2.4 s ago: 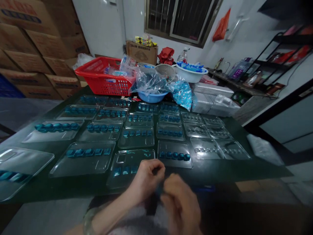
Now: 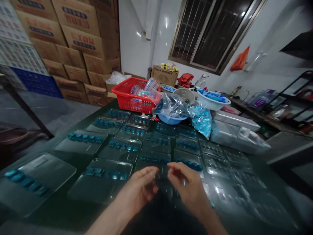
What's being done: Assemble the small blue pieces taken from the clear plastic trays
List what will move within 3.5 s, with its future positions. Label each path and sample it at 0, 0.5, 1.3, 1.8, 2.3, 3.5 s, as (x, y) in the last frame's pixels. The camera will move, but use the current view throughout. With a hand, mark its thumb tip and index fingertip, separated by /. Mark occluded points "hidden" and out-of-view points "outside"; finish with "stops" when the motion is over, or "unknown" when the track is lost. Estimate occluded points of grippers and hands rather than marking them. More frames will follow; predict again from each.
small blue plastic piece: hidden (175, 191) (179, 198) (182, 205) (186, 209) (192, 214)
left hand: (156, 171)/(157, 170) (171, 188)/(173, 195) (178, 202)/(175, 199) (185, 207)/(178, 207) (185, 210)/(179, 206) (158, 188)/(157, 187)
right hand: (171, 176)/(167, 168) (179, 201)/(177, 192) (183, 203)/(181, 200) (184, 208)/(187, 214) (187, 214)/(190, 210) (197, 225)/(196, 215)

